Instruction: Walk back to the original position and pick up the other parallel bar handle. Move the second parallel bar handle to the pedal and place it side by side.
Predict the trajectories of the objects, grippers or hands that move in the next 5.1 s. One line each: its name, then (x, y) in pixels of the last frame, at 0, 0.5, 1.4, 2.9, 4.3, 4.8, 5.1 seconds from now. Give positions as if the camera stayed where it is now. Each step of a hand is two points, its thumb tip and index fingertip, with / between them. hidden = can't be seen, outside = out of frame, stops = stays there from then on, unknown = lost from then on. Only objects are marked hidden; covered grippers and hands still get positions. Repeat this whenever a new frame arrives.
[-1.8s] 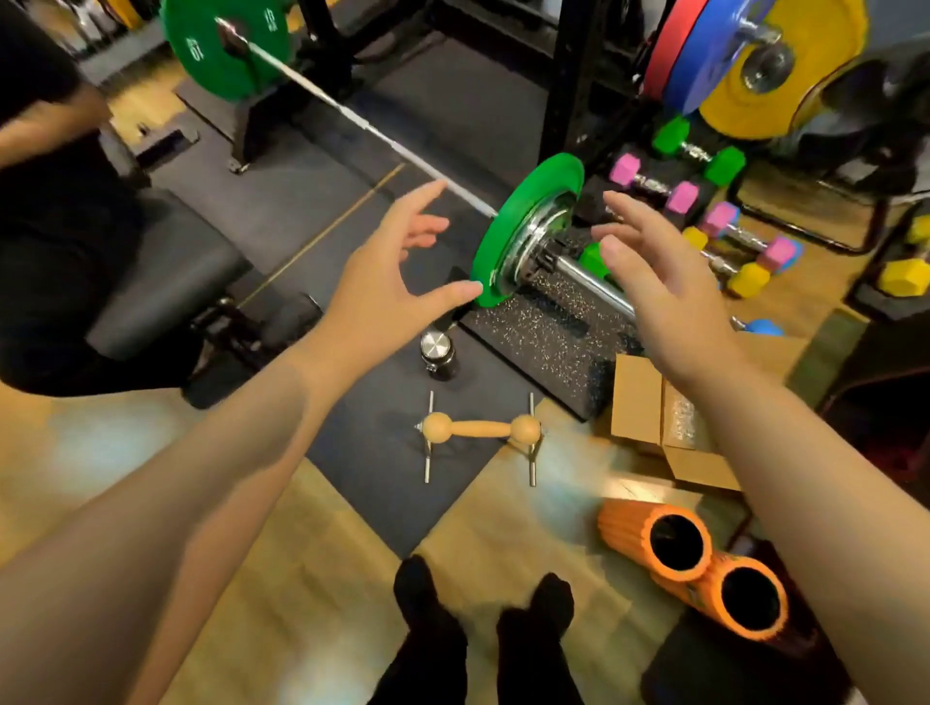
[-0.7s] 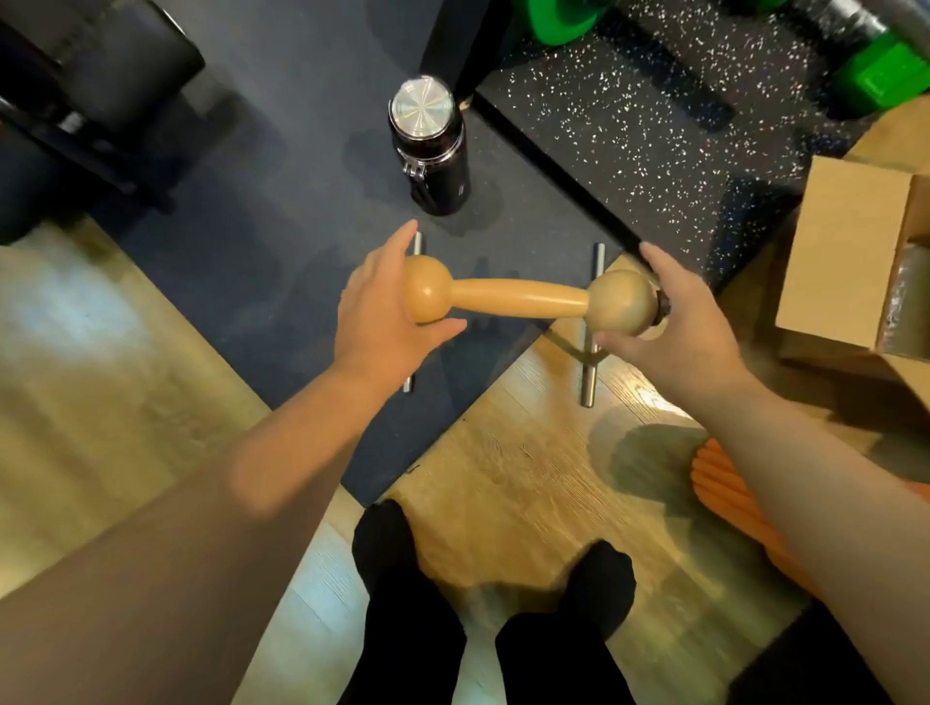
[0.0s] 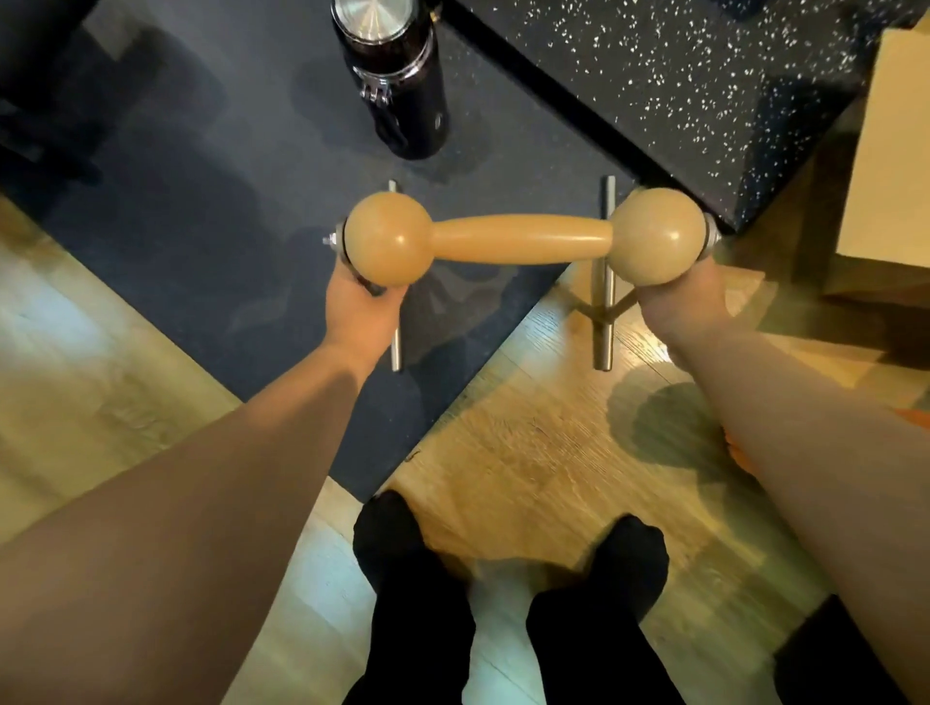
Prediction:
parallel bar handle with wooden grip and metal legs: (520, 240) (536, 199) hidden hidden hidden hidden hidden
left hand: (409, 276)/(370, 246) (349, 270)/(355, 258) unknown
right hand: (628, 269)/(655, 229) (673, 268)/(684, 237) unknown

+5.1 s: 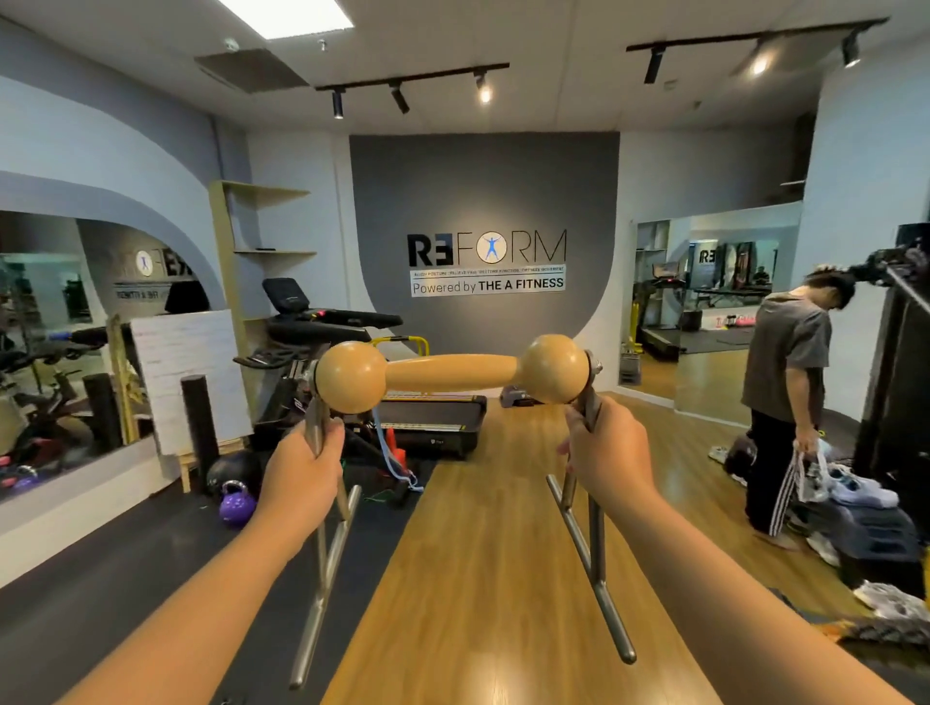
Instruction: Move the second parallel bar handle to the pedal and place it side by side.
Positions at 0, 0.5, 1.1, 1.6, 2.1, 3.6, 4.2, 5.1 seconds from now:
parallel bar handle with wooden grip and metal legs: (452, 372) (451, 311) (496, 296) (509, 287) (528, 284) (556, 281) (560, 283) (567, 298)
left hand: (336, 421)/(342, 448) (391, 334)/(389, 352) (457, 314)/(457, 324) (479, 299)/(478, 309) (502, 293)/(503, 300) (539, 289)/(539, 291) (544, 290)/(544, 293) (553, 306)/(554, 307)
right hand: (570, 403)/(563, 411) (517, 334)/(516, 340) (539, 308)/(536, 309) (541, 297)/(539, 298) (555, 293)/(553, 293) (573, 287)/(572, 286) (575, 289)/(575, 288) (579, 303)/(579, 304)

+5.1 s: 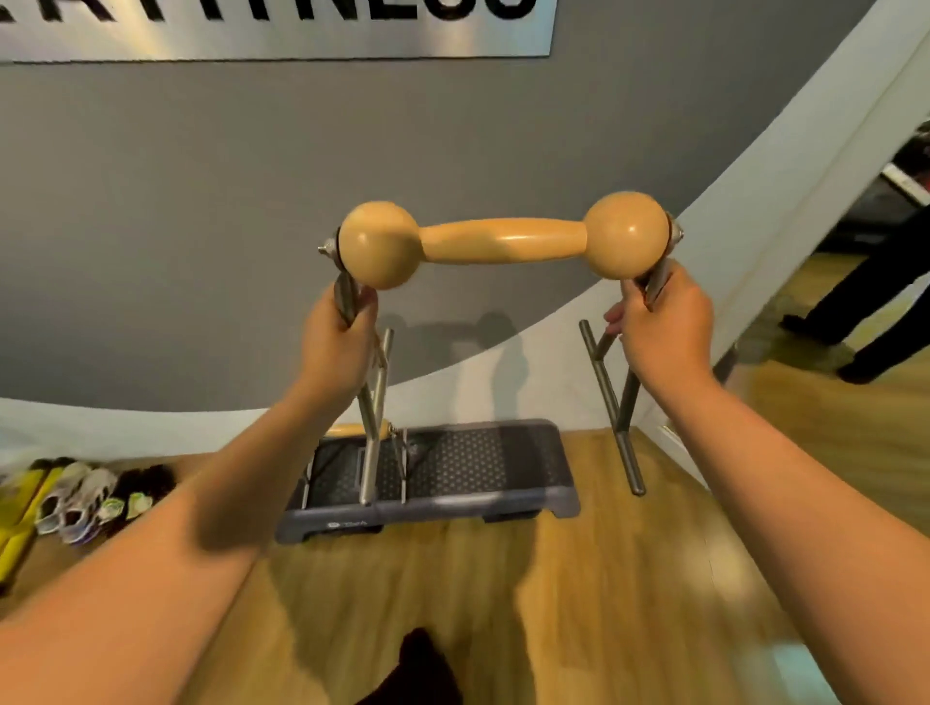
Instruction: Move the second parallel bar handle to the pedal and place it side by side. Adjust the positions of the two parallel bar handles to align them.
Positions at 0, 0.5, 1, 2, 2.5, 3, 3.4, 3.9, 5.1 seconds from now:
parallel bar handle with wooden grip and metal legs: (503, 240) (484, 302) (493, 370) (478, 418) (479, 423) (476, 417) stops
left hand: (369, 293)/(364, 316) (407, 334)/(404, 338) (435, 400)/(429, 402) (434, 438)/(436, 440) (428, 445)/(426, 447) (435, 470)/(422, 444) (436, 431)/(433, 419) (422, 387)/(416, 374) (368, 435)/(366, 431)
right hand: (629, 277)/(627, 280) (570, 334)/(567, 326) (554, 385)/(556, 389) unknown

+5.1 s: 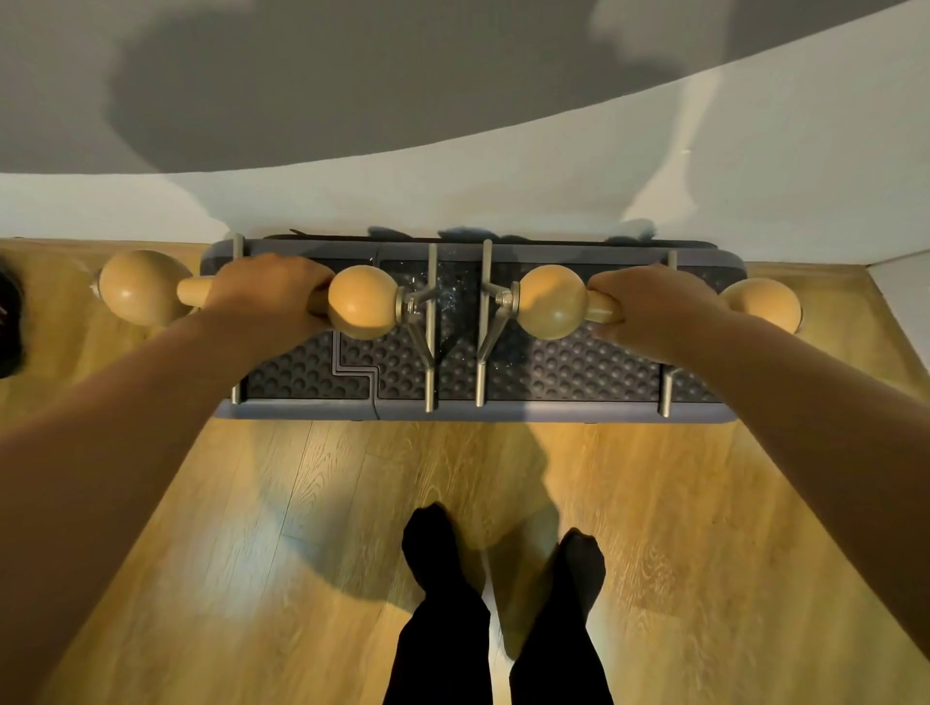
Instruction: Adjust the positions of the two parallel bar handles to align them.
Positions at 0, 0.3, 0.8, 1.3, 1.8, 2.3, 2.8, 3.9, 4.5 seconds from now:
parallel bar handle with wooden grip and metal legs: (654, 307) (655, 307) (666, 312) (659, 312) (663, 303) stops
parallel bar handle with wooden grip and metal legs: (253, 295) (281, 303) (310, 304) (328, 301) (335, 294) stops
left hand: (341, 311)/(334, 297) (366, 323)/(358, 310) (397, 323)/(386, 309) (403, 319)/(403, 302) (405, 308)/(409, 291) (410, 310)/(411, 295) (410, 310)/(415, 291) (400, 312)/(405, 291) (411, 317)/(399, 287)
right hand: (596, 321)/(605, 322) (604, 319)/(602, 322) (613, 323)/(606, 325) (605, 326)/(597, 323) (606, 318)/(601, 318) (609, 313)/(605, 311) (611, 313)/(607, 316) (611, 313)/(613, 309) (613, 327)/(611, 294)

